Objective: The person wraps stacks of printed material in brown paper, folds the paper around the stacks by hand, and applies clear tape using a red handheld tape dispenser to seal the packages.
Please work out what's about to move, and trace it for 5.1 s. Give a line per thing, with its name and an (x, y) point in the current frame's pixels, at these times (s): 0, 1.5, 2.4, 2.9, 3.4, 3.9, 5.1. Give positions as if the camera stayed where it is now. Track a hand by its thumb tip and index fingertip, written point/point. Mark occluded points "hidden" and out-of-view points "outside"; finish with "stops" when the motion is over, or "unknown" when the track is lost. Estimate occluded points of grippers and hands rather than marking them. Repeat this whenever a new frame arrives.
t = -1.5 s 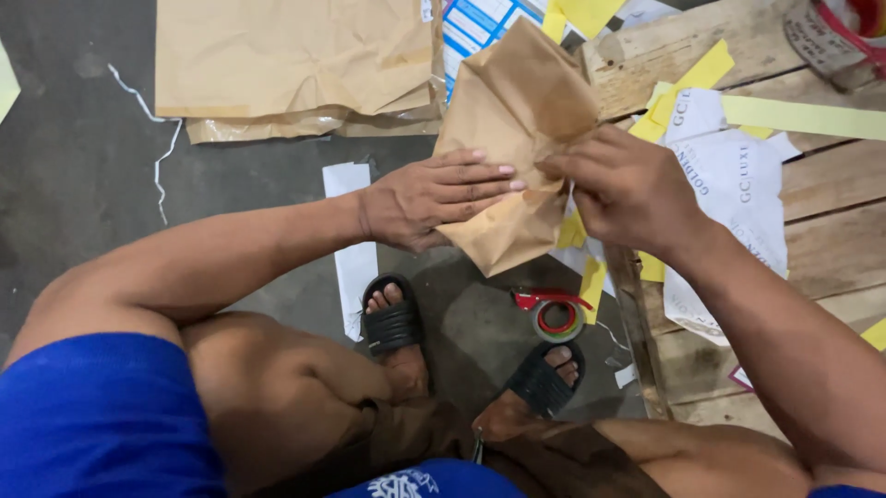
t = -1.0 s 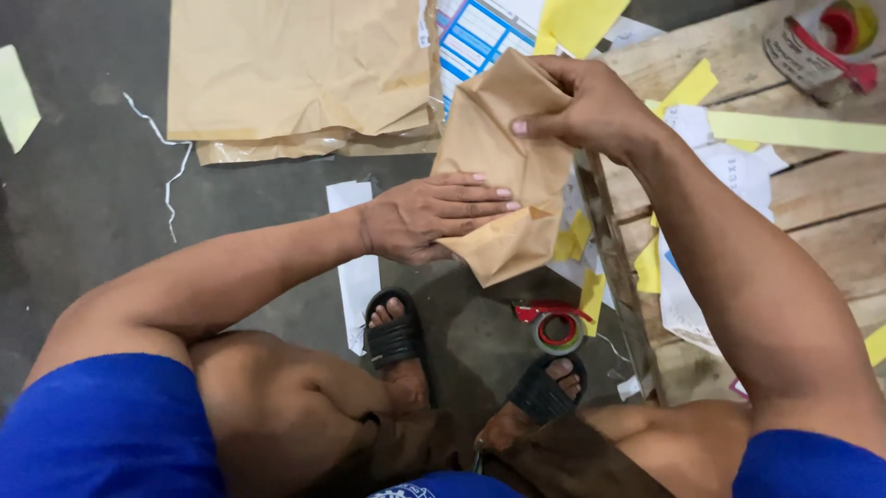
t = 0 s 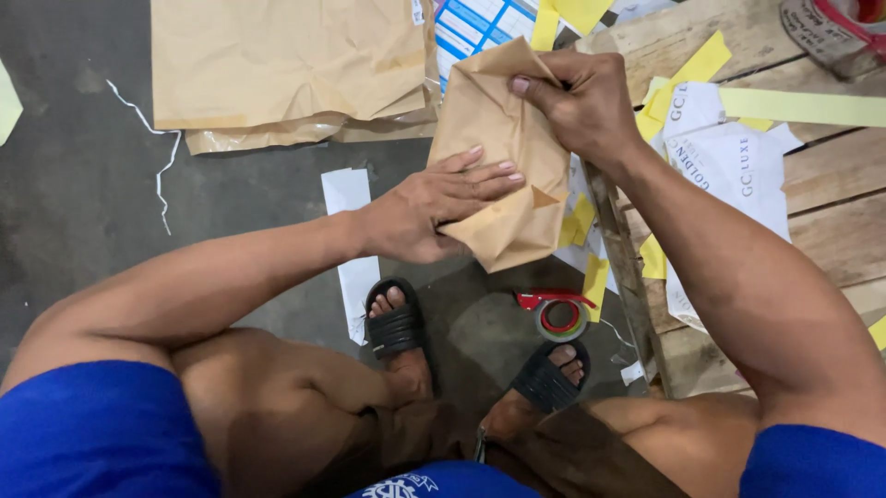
brown paper-wrapped package: (500, 158) (496, 163) (514, 177) (528, 175) (503, 169) (509, 167) (506, 158)
left hand: (459, 246)/(513, 188) (451, 117)/(457, 85) (449, 212)/(463, 141) (441, 293)/(468, 205) (475, 283)/(514, 214) (470, 253)/(514, 234) (465, 217)/(492, 198)
right hand: (518, 80)/(514, 63) (576, 200)/(573, 185) (518, 245)/(513, 209) (515, 298)/(501, 261) (500, 302)/(496, 280) (523, 298)/(510, 283) (506, 277)/(532, 175)

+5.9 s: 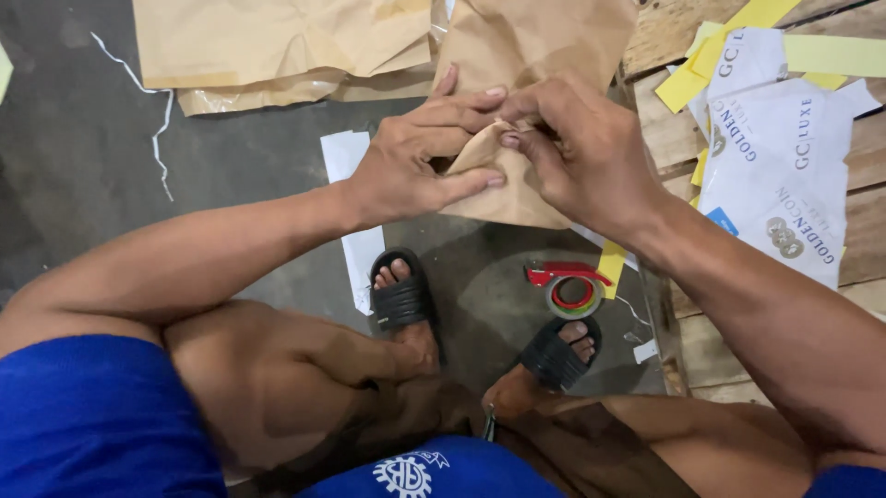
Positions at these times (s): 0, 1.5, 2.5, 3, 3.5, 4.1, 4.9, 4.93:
brown paper-wrapped package: (523, 122) (496, 128) (487, 159) (518, 142) (520, 140) (512, 148) (529, 141) (522, 142)
left hand: (494, 178)/(497, 150) (489, 141)/(516, 80) (487, 159)/(489, 60) (508, 147)/(519, 105) (513, 135)/(519, 102) outside (453, 42)/outside (444, 36)/outside
right hand: (515, 132)/(519, 115) (495, 14)/(495, 18) (507, 125)/(478, 95) (715, 17)/(701, 0) (529, 148)/(521, 76) (554, 137)/(546, 100) (637, 142)/(634, 65) (627, 159)/(606, 89)

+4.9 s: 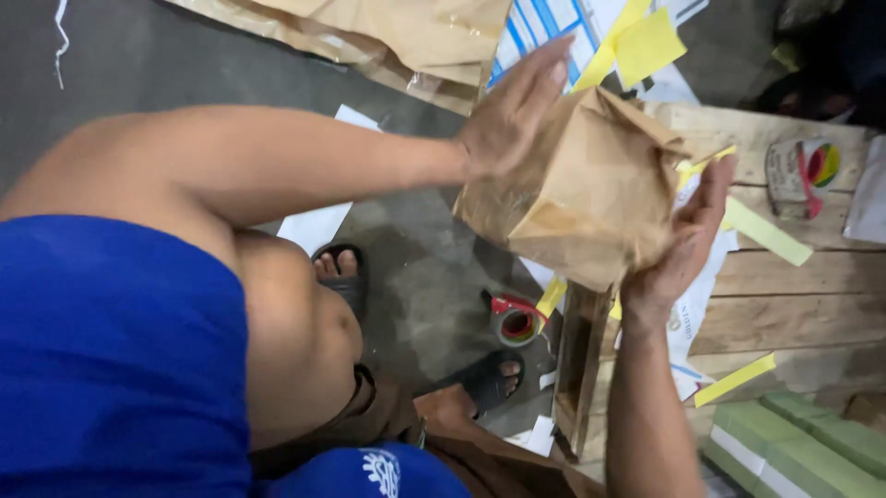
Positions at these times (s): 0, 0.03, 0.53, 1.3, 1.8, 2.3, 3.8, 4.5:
brown paper-wrapped package: (579, 187) (578, 185) (615, 213) (647, 213) (631, 210) (647, 214) (678, 228) (680, 232)
left hand: (559, 74)/(569, 43) (557, 64)/(568, 32) (593, 151)/(621, 121) (603, 166)/(660, 122) (600, 158)/(647, 114) (609, 159)/(659, 112) (593, 277)/(616, 279) (616, 344)/(615, 312)
right hand: (687, 230)/(693, 173) (684, 239)/(668, 180) (665, 300)/(654, 265) (632, 232)/(625, 191) (656, 159)/(662, 141) unknown

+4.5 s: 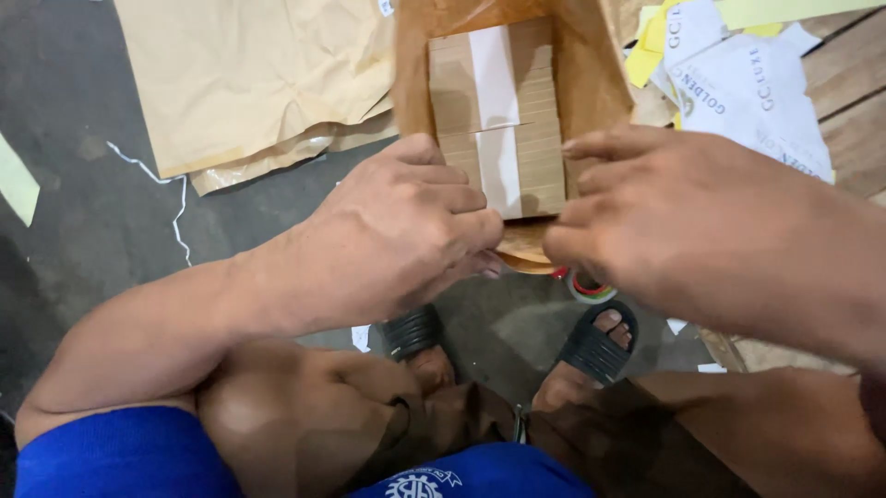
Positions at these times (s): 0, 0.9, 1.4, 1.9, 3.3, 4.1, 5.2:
brown paper-wrapped package: (501, 127) (517, 101) (529, 98) (533, 105) (492, 121) (467, 116) (479, 111)
left hand: (492, 279)/(470, 251) (382, 144)/(381, 73) (410, 172)/(449, 129) (429, 175)/(449, 81) (462, 198)/(448, 77) (458, 203)/(463, 84) (466, 197)/(486, 81)
right hand: (616, 278)/(567, 241) (580, 148)/(556, 120) (581, 147)/(560, 132) (585, 146)/(568, 135) (622, 62)/outside outside outside

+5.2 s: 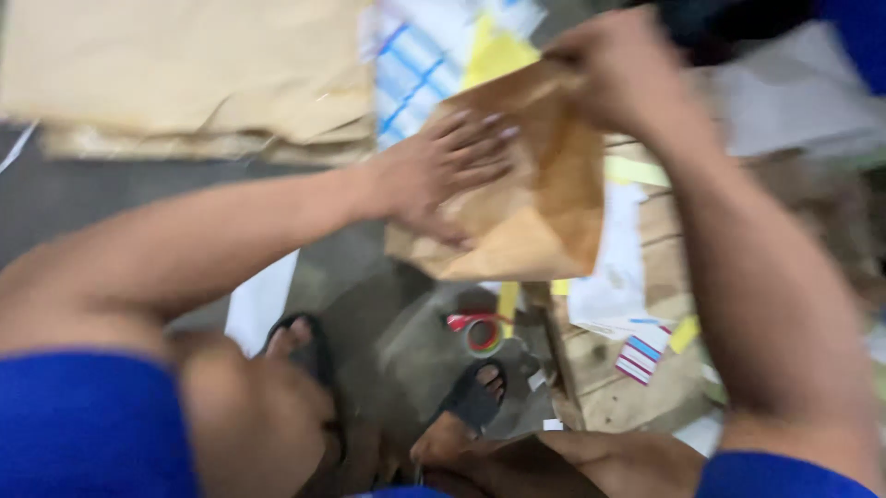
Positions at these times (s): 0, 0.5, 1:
brown paper-wrapped package: (505, 177) (515, 193) (529, 192)
left hand: (470, 244)/(514, 156) (476, 244)/(524, 160) (485, 256)/(523, 163)
right hand: (574, 84)/(555, 49) (535, 100)/(550, 61) unknown

